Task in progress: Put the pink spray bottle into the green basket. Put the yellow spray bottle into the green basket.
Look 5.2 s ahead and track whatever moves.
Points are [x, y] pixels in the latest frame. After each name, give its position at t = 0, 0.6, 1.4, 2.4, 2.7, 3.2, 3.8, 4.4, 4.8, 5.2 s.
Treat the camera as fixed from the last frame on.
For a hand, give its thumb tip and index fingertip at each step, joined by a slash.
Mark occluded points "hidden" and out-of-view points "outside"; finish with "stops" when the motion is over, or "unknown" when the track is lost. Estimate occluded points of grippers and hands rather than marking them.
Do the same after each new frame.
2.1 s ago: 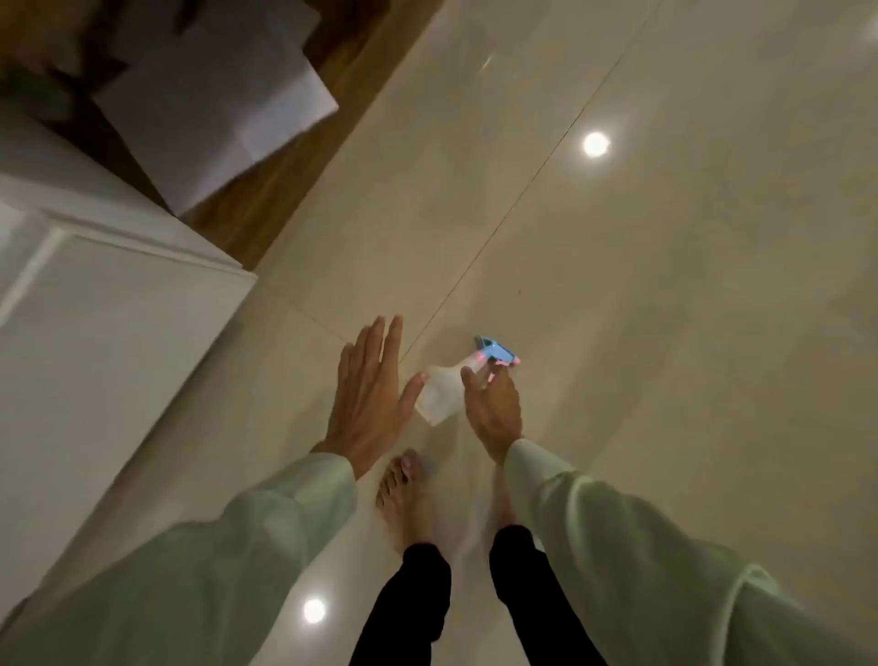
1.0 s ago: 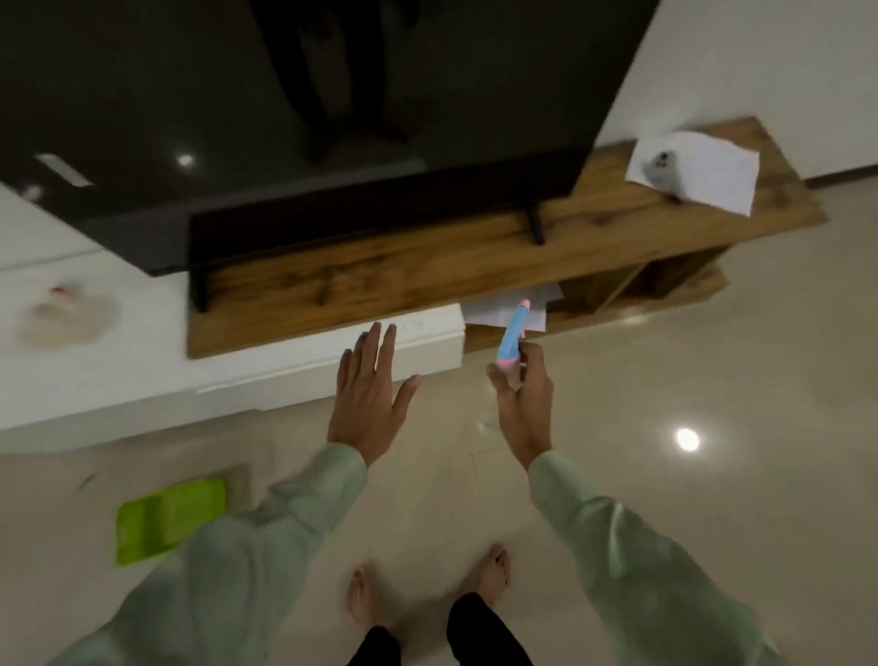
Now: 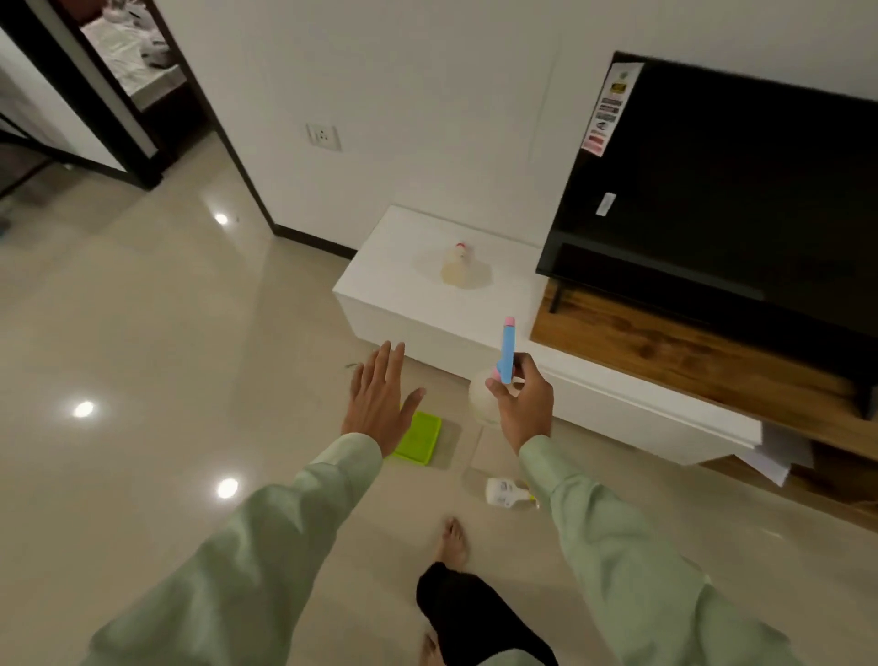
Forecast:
spray bottle with blue and pink head: [497, 382] [427, 397] [417, 425] stops
spray bottle with yellow nozzle: [509, 493] [509, 493] [509, 493] [509, 493] [509, 493] [503, 495] [511, 476] [429, 405] [383, 406] [382, 415]
left hand: [419, 387]/[397, 344] [397, 377]/[390, 355] [396, 404]/[394, 386] [481, 402]/[485, 376] [524, 442]/[527, 415] [518, 465]/[524, 445] [505, 443]/[509, 421] [407, 383]/[402, 360] [351, 385]/[349, 366] [358, 395]/[356, 377]
right hand: [490, 380]/[497, 370] [423, 397]/[428, 387] [416, 428]/[419, 422] [512, 431]/[537, 428] [552, 475]/[574, 474] [527, 489]/[531, 500] [522, 458]/[529, 460] [426, 392]/[436, 387] [373, 396]/[382, 389] [374, 410]/[383, 406]

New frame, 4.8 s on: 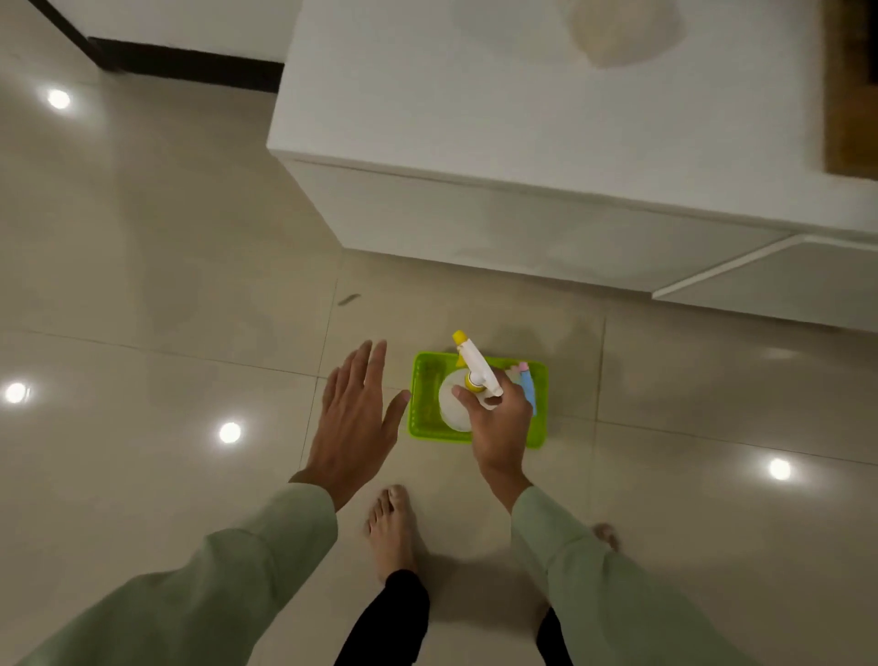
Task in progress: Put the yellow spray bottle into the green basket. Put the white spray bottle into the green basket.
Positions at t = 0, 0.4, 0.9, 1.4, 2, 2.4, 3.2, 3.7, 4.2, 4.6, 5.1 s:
spray bottle with yellow nozzle: [466, 393] [443, 383] stops
white spray bottle with red collar: [610, 25] [610, 25] [610, 25] [610, 25] [610, 25] outside [604, 125] [509, 398] [478, 411] stops
left hand: [404, 389]/[380, 341] [404, 380]/[385, 341] [416, 382]/[396, 340] [504, 286]/[461, 213] outside outside [518, 81]/[474, 14] [458, 373]/[439, 329] [443, 392]/[425, 356] [456, 382]/[433, 359] [444, 379]/[436, 379]
right hand: [451, 389]/[470, 371] [433, 387]/[446, 375] [425, 395]/[460, 366] [592, 267]/[607, 225] outside outside [624, 41]/[618, 45] [502, 402]/[517, 390] [470, 414]/[481, 406] [465, 427]/[484, 409] [525, 401]/[548, 390]

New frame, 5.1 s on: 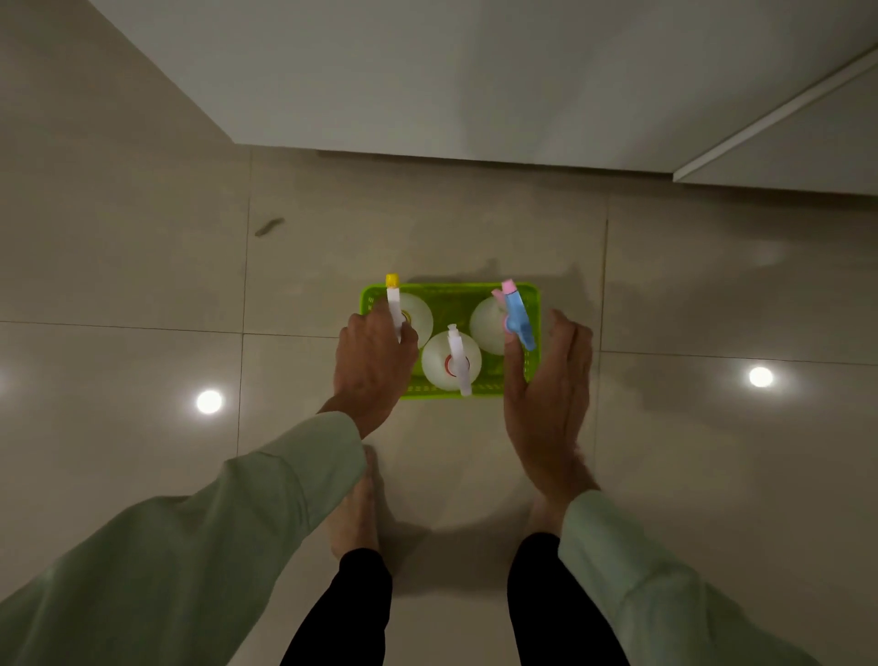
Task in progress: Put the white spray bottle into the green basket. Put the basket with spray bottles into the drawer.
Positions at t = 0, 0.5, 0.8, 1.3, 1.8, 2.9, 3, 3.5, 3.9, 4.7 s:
spray bottle with blue and pink head: [501, 321] [500, 317] [500, 318] outside stops
spray bottle with yellow nozzle: [406, 317] [412, 317] [412, 317] [410, 317] outside stops
white spray bottle with red collar: [453, 361] [453, 361] [453, 361] [454, 356] [451, 357] outside stops
green plastic basket: [451, 339] [451, 339] [451, 339] [451, 339] [451, 339] [452, 340] [452, 335] [458, 177] outside outside
left hand: [400, 317]/[390, 318] [409, 313]/[396, 312] [408, 313]/[395, 309] [412, 316]/[391, 297] [408, 329]/[385, 301] [369, 356]/[368, 320] [363, 351]/[364, 314] [221, 173]/[234, 81] outside outside
right hand: [517, 335]/[547, 317] [511, 314]/[522, 322] [503, 313]/[517, 325] [447, 370]/[464, 364] [445, 360]/[461, 359] [538, 363]/[532, 344] [542, 361]/[535, 343] [682, 204]/[664, 177] outside outside

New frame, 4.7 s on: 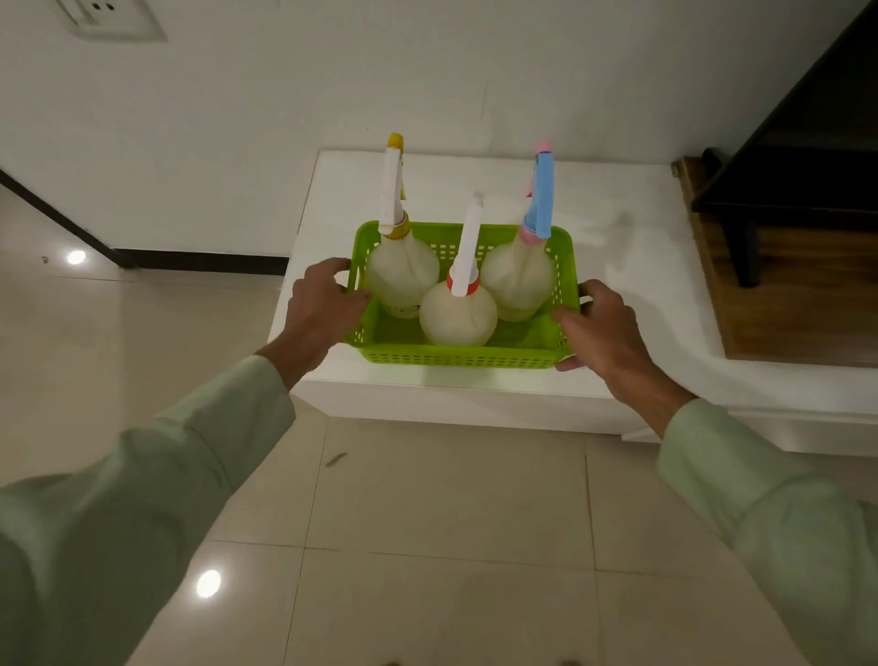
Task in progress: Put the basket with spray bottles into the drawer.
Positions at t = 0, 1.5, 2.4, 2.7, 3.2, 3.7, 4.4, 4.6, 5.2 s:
green plastic basket: [462, 298] [459, 293] [459, 293] [459, 293] [459, 293] [465, 303] [488, 503] [485, 506] [475, 499]
white drawer: [473, 408] [492, 407] [485, 498] [487, 511] [484, 518] stops
left hand: [366, 292]/[351, 262] [384, 457]/[398, 460] [410, 617]/[423, 588] [420, 647]/[427, 605] [375, 326]/[365, 299] [349, 313]/[358, 290] [354, 537]/[364, 477] [378, 530]/[382, 480] [404, 508]/[394, 473]
right hand: [555, 312]/[559, 300] [523, 462]/[492, 465] [521, 645]/[485, 586] [508, 653]/[484, 603] [580, 333]/[614, 302] [570, 329]/[560, 306] [630, 548]/[607, 493] [602, 548]/[587, 502] [556, 525]/[551, 497]

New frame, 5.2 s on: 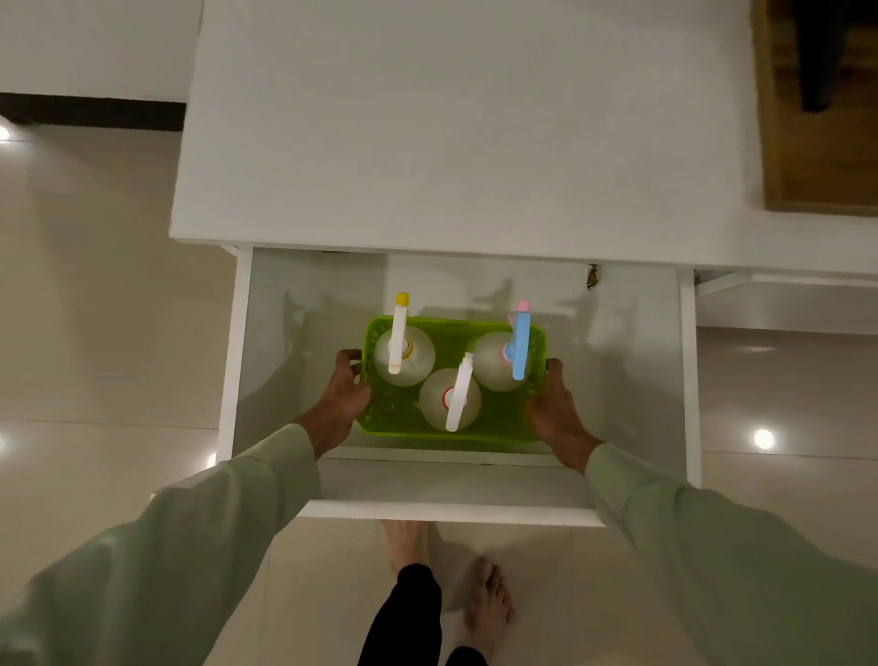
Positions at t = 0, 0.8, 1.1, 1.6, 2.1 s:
white drawer: [460, 398] [460, 398] [460, 390] [462, 325] [469, 283]
left hand: [376, 392]/[365, 357] [425, 519]/[417, 468] [396, 526]/[410, 489] [425, 372]/[397, 249] [416, 263]/[393, 223]
right hand: [538, 405]/[535, 379] [510, 526]/[508, 472] [539, 515]/[526, 494] [535, 370]/[539, 283] [537, 265]/[553, 227]

